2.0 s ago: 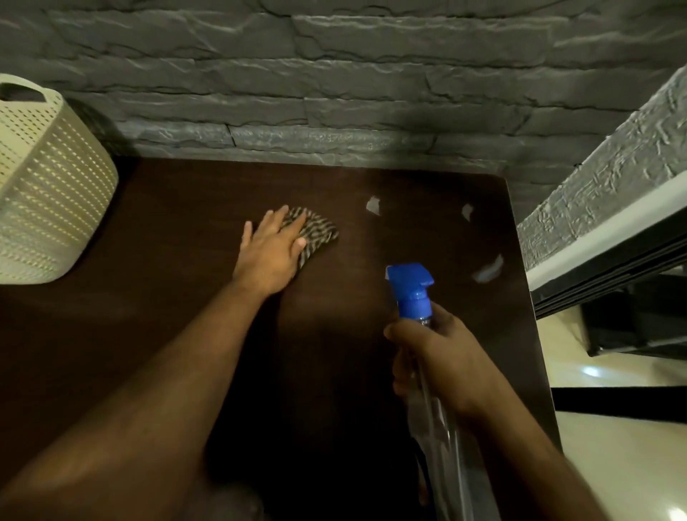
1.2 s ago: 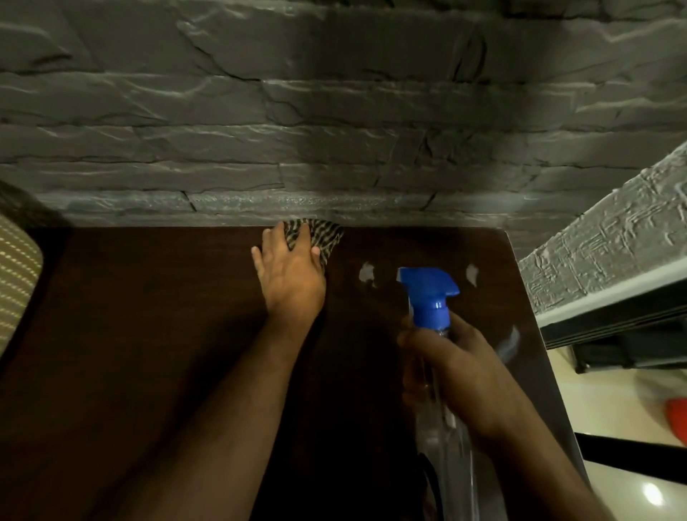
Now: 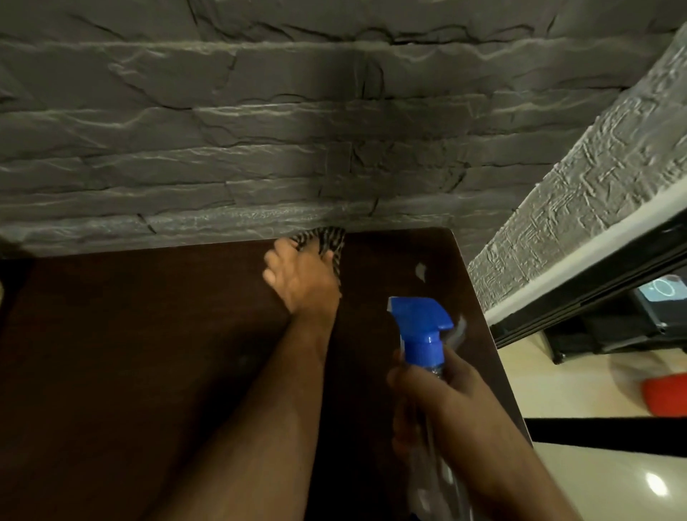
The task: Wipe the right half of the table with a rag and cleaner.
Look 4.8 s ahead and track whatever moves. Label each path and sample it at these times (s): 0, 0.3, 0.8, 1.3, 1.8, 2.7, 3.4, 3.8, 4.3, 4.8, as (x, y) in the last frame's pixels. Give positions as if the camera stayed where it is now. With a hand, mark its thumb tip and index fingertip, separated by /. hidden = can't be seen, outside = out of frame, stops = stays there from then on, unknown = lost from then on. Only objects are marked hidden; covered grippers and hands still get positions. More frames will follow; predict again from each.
checkered rag: (324, 246) (318, 256) (328, 254) (371, 293) (377, 392) (388, 406) (294, 450) outside outside outside
clear spray bottle with blue nozzle: (432, 457) (446, 451) (453, 462) (433, 487) outside outside outside outside outside hidden
left hand: (331, 253)/(317, 243) (324, 257)/(309, 247) (328, 254)/(321, 247) (366, 309)/(363, 298) (372, 397)/(370, 383) (375, 432)/(372, 417) (291, 457)/(288, 437) outside outside outside
right hand: (381, 373)/(390, 359) (394, 372)/(401, 358) (406, 387)/(410, 364) (392, 404)/(392, 383) (415, 473)/(413, 445) outside outside outside outside outside

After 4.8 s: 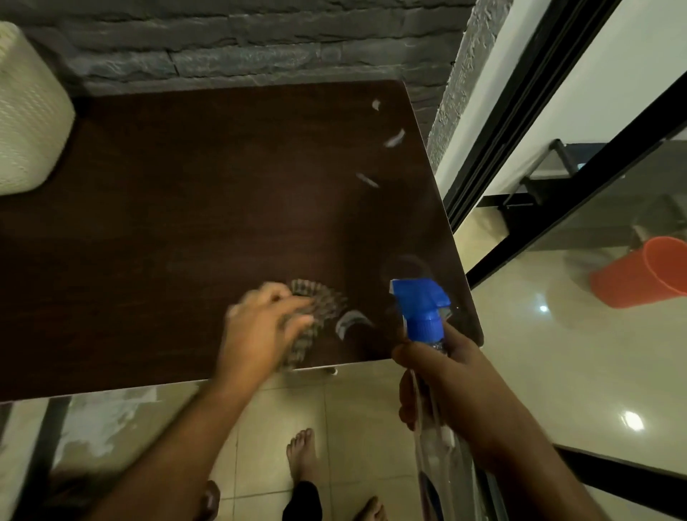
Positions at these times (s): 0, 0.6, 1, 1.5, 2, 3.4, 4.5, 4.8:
checkered rag: (310, 308) (289, 314) (349, 346) (386, 334) (348, 296) (289, 114) (321, 88) (358, 106)
clear spray bottle with blue nozzle: (438, 430) (490, 475) (491, 473) (478, 436) (438, 372) (416, 150) (422, 98) (431, 105)
left hand: (307, 316)/(307, 298) (286, 319)/(285, 300) (346, 362)/(351, 339) (375, 338)/(377, 320) (341, 301)/(342, 292) (288, 111)/(279, 108) (330, 86)/(324, 86) (351, 102)/(349, 99)
right hand: (392, 351)/(393, 336) (438, 393)/(438, 371) (442, 393)/(441, 375) (439, 363)/(439, 350) (402, 314)/(403, 303) (386, 118)/(387, 112) (405, 79)/(405, 73) (412, 89)/(417, 79)

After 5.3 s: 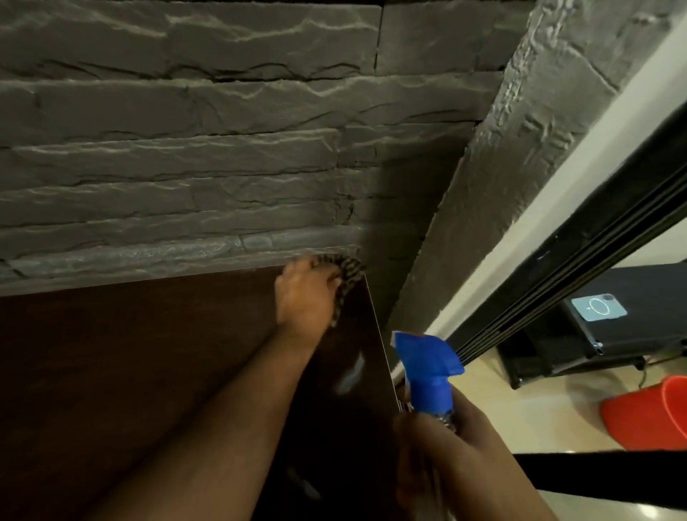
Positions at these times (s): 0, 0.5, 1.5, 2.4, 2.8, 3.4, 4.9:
checkered rag: (340, 277) (370, 309) (342, 280) (328, 302) (322, 313) (332, 334) (374, 451)
clear spray bottle with blue nozzle: (438, 478) (417, 456) (445, 520) outside outside outside outside
left hand: (338, 282)/(337, 273) (365, 309)/(368, 299) (334, 281)/(335, 271) (329, 308)/(330, 294) (322, 313)/(320, 297) (334, 349)/(336, 334) (365, 460)/(368, 435)
right hand: (387, 441)/(385, 381) (378, 441)/(369, 380) (389, 458)/(403, 407) (397, 441)/(402, 421) (399, 477)/(409, 451) outside/(403, 512) outside

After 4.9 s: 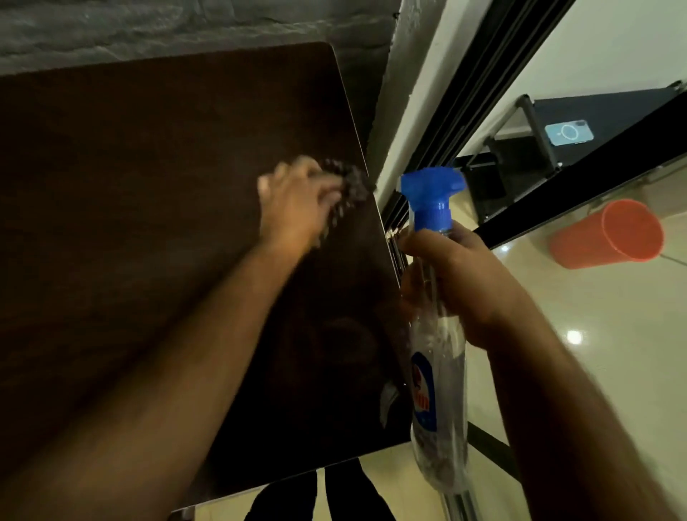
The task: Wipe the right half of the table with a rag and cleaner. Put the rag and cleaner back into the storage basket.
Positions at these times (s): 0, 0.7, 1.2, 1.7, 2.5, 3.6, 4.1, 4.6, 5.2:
checkered rag: (343, 189) (339, 314) (345, 373) (374, 419) (333, 405) (266, 483) outside outside hidden
clear spray bottle with blue nozzle: (436, 338) (436, 441) (477, 504) outside outside outside outside hidden hidden
left hand: (336, 193)/(339, 180) (326, 301)/(338, 289) (335, 382)/(345, 365) (351, 420)/(362, 401) (323, 406)/(329, 384) (266, 487)/(260, 445) outside unknown
right hand: (400, 242)/(406, 230) (406, 342)/(409, 322) (449, 405)/(449, 383) (480, 465)/(477, 436) (501, 475)/(497, 450) outside unknown

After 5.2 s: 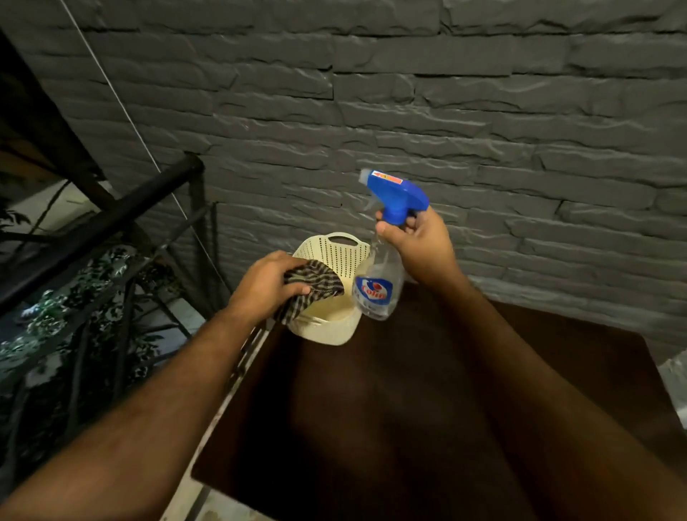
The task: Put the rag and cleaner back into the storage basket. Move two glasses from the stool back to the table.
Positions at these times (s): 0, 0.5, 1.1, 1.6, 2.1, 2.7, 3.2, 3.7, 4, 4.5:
checkered rag: (310, 285) (331, 314) (324, 323) hidden hidden hidden hidden hidden hidden (320, 317)
clear spray bottle with blue nozzle: (383, 252) (341, 242) (337, 258) stops
clear drinking glass: hidden hidden hidden hidden outside outside outside outside (405, 413) (476, 313)
clear drinking glass: hidden hidden hidden hidden outside outside outside (300, 511) (476, 405) (539, 336)
left hand: (308, 290)/(305, 257) (320, 310)/(330, 297) (327, 308)/(329, 300) (272, 373)/(268, 359) outside outside outside outside/(219, 489) (414, 424)/(394, 361) (484, 324)/(469, 287)
right hand: (379, 228)/(388, 207) (334, 225)/(335, 216) (332, 244)/(342, 230) (307, 341)/(311, 326) outside outside outside (307, 515)/(301, 437) (463, 420)/(467, 360) (527, 347)/(542, 315)

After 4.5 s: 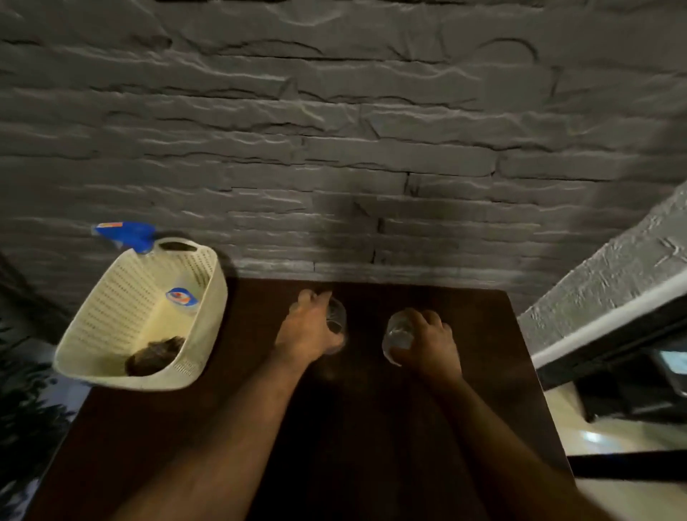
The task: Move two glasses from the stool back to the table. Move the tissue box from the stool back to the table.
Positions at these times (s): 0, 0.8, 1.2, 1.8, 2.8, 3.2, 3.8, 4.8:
clear drinking glass: (331, 323) (353, 282) (356, 280) (349, 288) stops
clear drinking glass: (400, 336) (393, 287) (393, 286) (396, 291) stops
wooden tissue box with white tissues: hidden hidden hidden hidden outside outside outside (483, 321)
left hand: (344, 331)/(327, 287) (366, 292)/(347, 258) (371, 295)/(345, 253) (303, 412)/(272, 364) outside outside outside (464, 324)/(460, 295)
right hand: (391, 349)/(405, 306) (386, 294)/(405, 264) (385, 296)/(407, 260) (337, 400)/(343, 355) outside outside outside/(196, 497) (505, 323)/(497, 304)

